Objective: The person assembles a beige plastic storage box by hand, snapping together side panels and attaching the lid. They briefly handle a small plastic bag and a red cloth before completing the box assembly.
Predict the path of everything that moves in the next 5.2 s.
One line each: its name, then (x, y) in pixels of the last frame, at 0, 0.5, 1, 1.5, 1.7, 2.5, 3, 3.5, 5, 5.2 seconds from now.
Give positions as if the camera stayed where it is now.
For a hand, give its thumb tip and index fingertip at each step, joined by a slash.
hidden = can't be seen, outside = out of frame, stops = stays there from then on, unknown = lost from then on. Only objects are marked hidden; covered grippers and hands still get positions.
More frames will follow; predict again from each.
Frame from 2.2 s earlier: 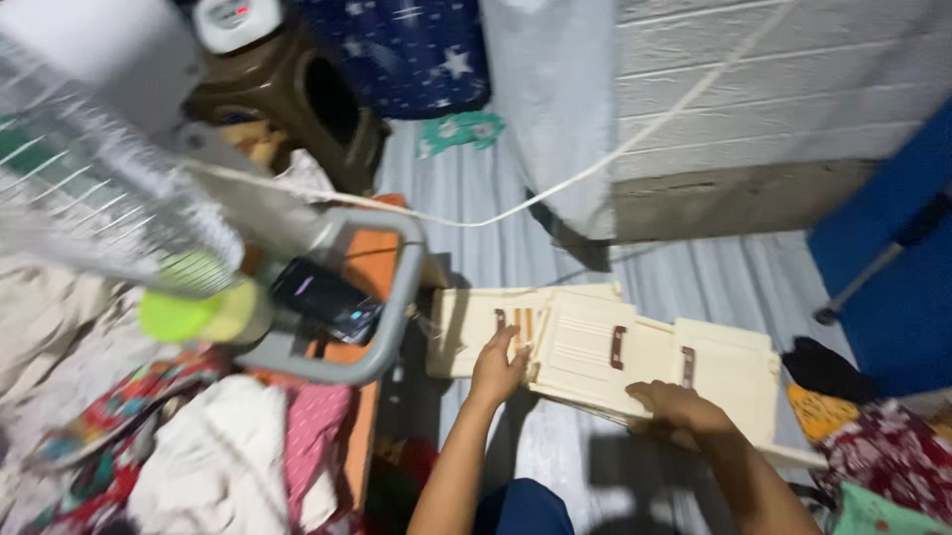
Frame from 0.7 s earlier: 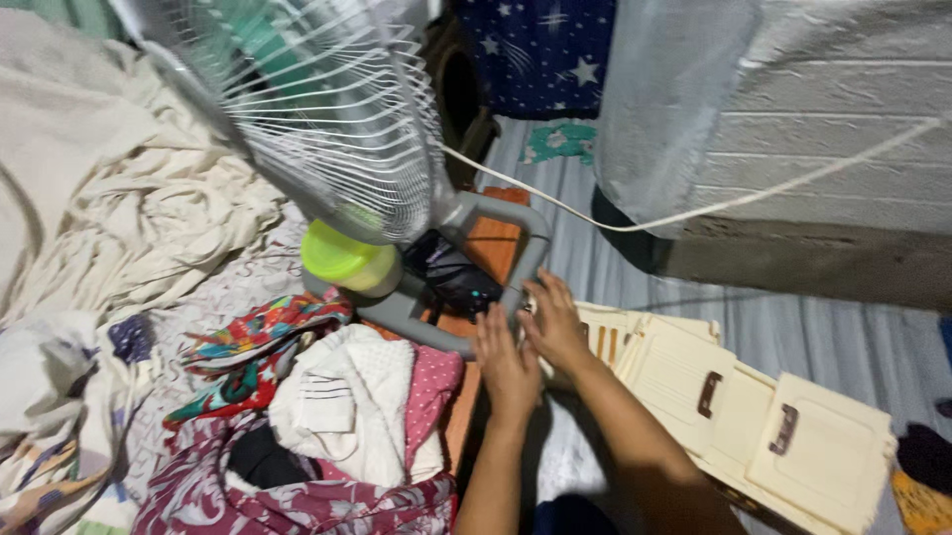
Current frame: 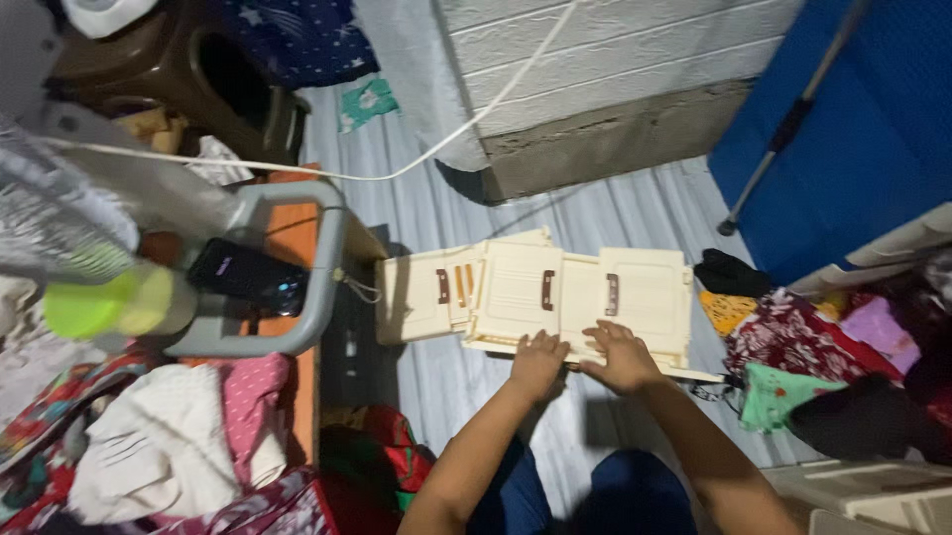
flattened beige plastic storage box: (580, 305) (566, 303) (572, 308) (587, 291) (595, 290) (630, 293) (620, 298) (612, 302) (568, 324) (560, 319)
left hand: (563, 377)/(567, 341) (527, 344)/(530, 345) (487, 321)/(454, 285) (500, 293)/(484, 283) (499, 297)/(490, 286) (517, 297)/(517, 296) (511, 297)/(513, 299) (514, 294)/(516, 295) (471, 336)/(476, 328) (470, 334)/(460, 341)
right hand: (586, 366)/(588, 331) (629, 384)/(633, 376) (625, 357)/(632, 352) (572, 319)/(582, 290) (549, 307)/(557, 298) (602, 292)/(619, 275) (605, 327)/(630, 320) (617, 351)/(638, 342) (632, 336)/(655, 302) (630, 340)/(664, 311)

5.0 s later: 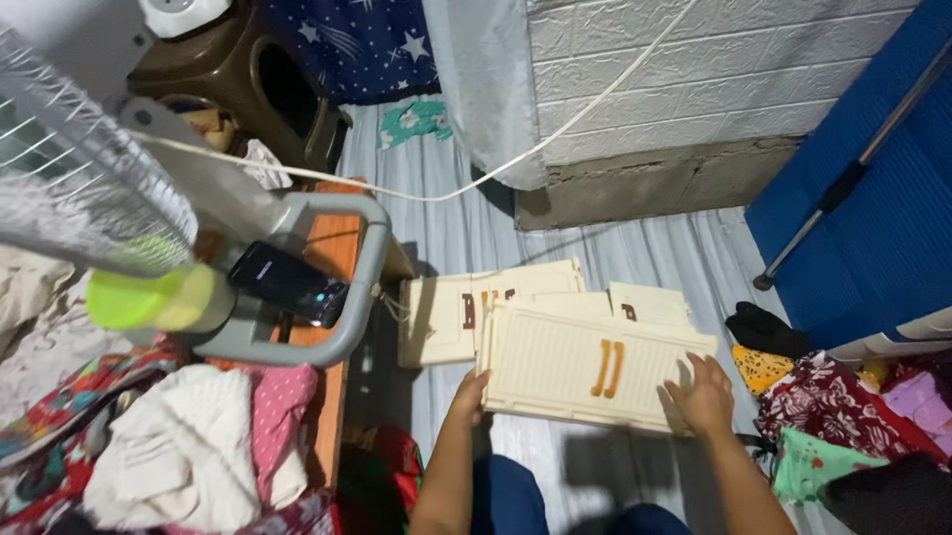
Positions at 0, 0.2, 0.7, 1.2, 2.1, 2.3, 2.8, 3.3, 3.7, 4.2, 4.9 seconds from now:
flattened beige plastic storage box: (598, 363) (588, 356) (583, 354) (550, 344) (510, 316) (511, 316) (517, 345) stops
left hand: (495, 365)/(500, 357) (493, 362)/(481, 368) (477, 356)/(462, 359) (435, 345)/(434, 346) (440, 354)/(425, 346) (530, 347)/(510, 317) (820, 475)/(829, 425) outside outside (908, 500)/(922, 429) (900, 483)/(894, 444)
right hand: (663, 382)/(689, 349) (659, 386)/(697, 359) (663, 369)/(699, 357) (646, 353)/(654, 361) (582, 329)/(601, 318) (609, 327)/(626, 309) (821, 452)/(851, 421) outside outside outside outside

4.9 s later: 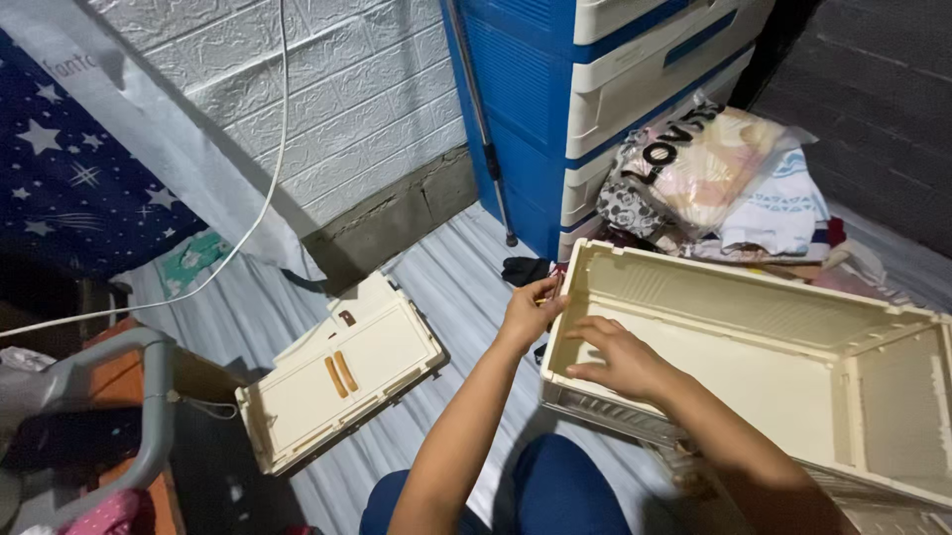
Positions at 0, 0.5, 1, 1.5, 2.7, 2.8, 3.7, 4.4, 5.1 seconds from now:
left hand: (567, 300)/(561, 281) (568, 345)/(547, 295) (557, 342)/(554, 294) (566, 338)/(566, 293) (570, 332)/(570, 285) (571, 327)/(570, 281) (599, 242)/(589, 252) (586, 291)/(568, 255) (578, 287)/(577, 250)
right hand: (568, 377)/(566, 338) (568, 399)/(560, 339) (570, 395)/(558, 321) (556, 379)/(561, 361) (568, 394)/(565, 377) (573, 383)/(568, 364) (618, 258)/(627, 258) (618, 265)/(623, 258) (629, 311)/(624, 280)

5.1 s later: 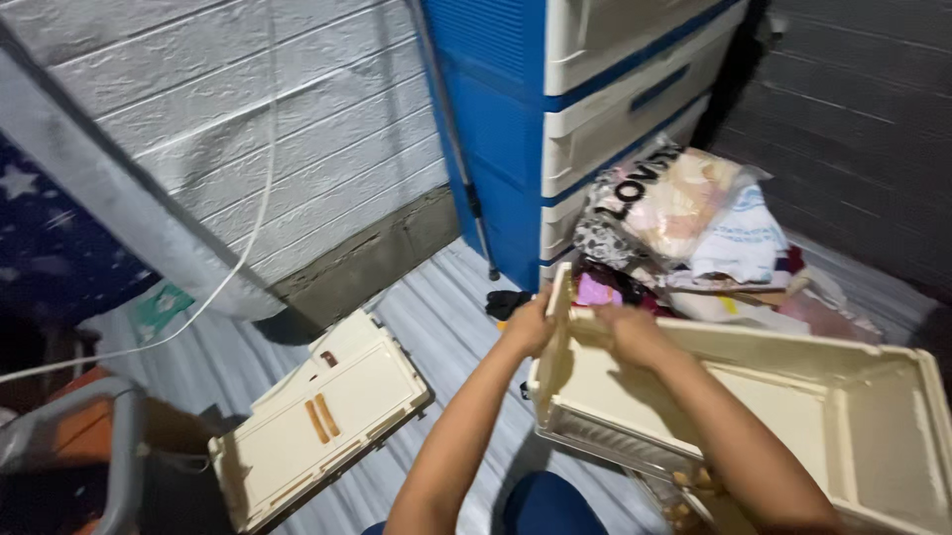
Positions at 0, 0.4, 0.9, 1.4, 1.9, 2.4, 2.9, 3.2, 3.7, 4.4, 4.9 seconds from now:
open beige plastic storage box with clear doors: (729, 410) (729, 406) (689, 393) (626, 381) (634, 385) (631, 391) (629, 386) (633, 386) (637, 391) (623, 386) (624, 387)
left hand: (552, 317)/(549, 281) (566, 305)/(581, 270) (537, 277)/(540, 258) (680, 317)/(690, 292) (716, 340)/(720, 336) (716, 440)/(715, 416) (752, 470)/(746, 444) (766, 451)/(749, 436) (800, 489)/(774, 444) (813, 466)/(793, 447) (805, 459)/(796, 450)
right hand: (603, 339)/(596, 308) (826, 343)/(838, 306) (844, 330)/(834, 317) (795, 333)/(794, 307) (836, 322)/(830, 307) (823, 323)/(826, 310) (790, 372)/(829, 329) (827, 396)/(830, 342) (827, 394)/(831, 343) (796, 376)/(803, 332) (805, 381)/(812, 339)

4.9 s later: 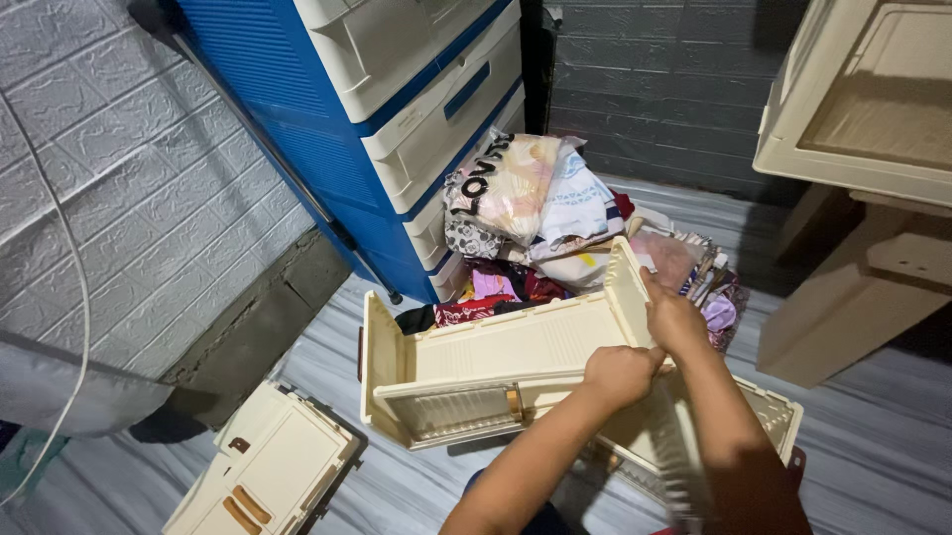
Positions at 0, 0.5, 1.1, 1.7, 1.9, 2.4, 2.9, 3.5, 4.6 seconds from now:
open beige plastic storage box with clear doors: (515, 360) (517, 359) (512, 362) (515, 357) (514, 359) (504, 358) (504, 362) (517, 356) (556, 345)
left hand: (658, 369)/(652, 364) (664, 381)/(654, 358) (670, 372)/(657, 362) (671, 368)/(660, 357) (665, 362)/(653, 353) (624, 336)/(620, 324) (592, 340)/(588, 313) (533, 363)/(532, 343) (387, 347)/(376, 314)
right hand: (650, 306)/(646, 270) (651, 302)/(651, 264) (648, 305)/(644, 267) (652, 302)/(650, 263) (650, 296)/(651, 260) (628, 298)/(624, 262) (631, 297)/(625, 259) (548, 357)/(550, 344) (489, 351)/(494, 338)

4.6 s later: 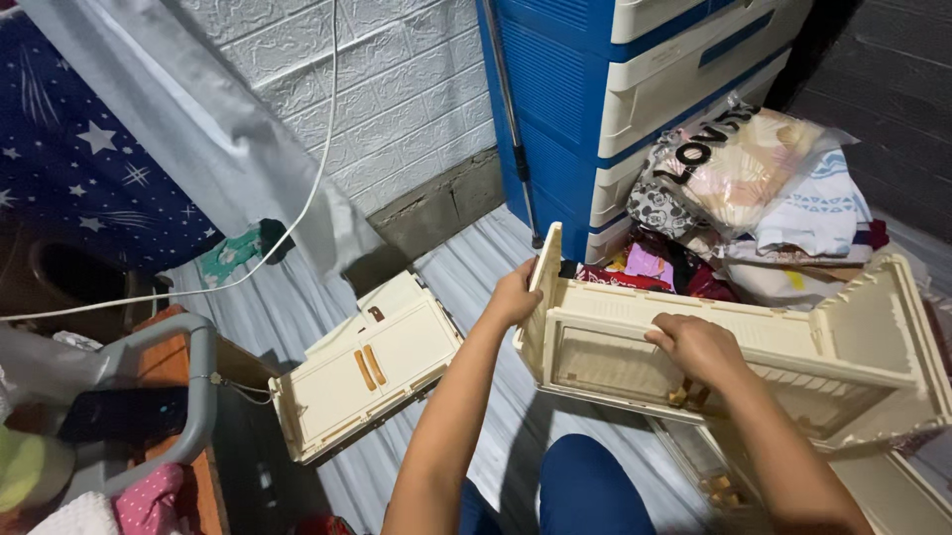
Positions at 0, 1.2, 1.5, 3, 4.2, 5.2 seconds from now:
open beige plastic storage box with clear doors: (729, 357) (735, 372) (746, 381) (735, 362) (713, 364) (691, 356)
left hand: (538, 292)/(536, 257) (559, 270)/(548, 245) (579, 284)/(568, 248) (617, 327)/(565, 307) (626, 289)/(627, 265) (603, 298)/(601, 270)
right hand: (648, 335)/(654, 323) (670, 422)/(668, 413) (673, 403)/(667, 381) (662, 351)/(667, 344) (704, 337)/(703, 314) (635, 360)/(622, 306)

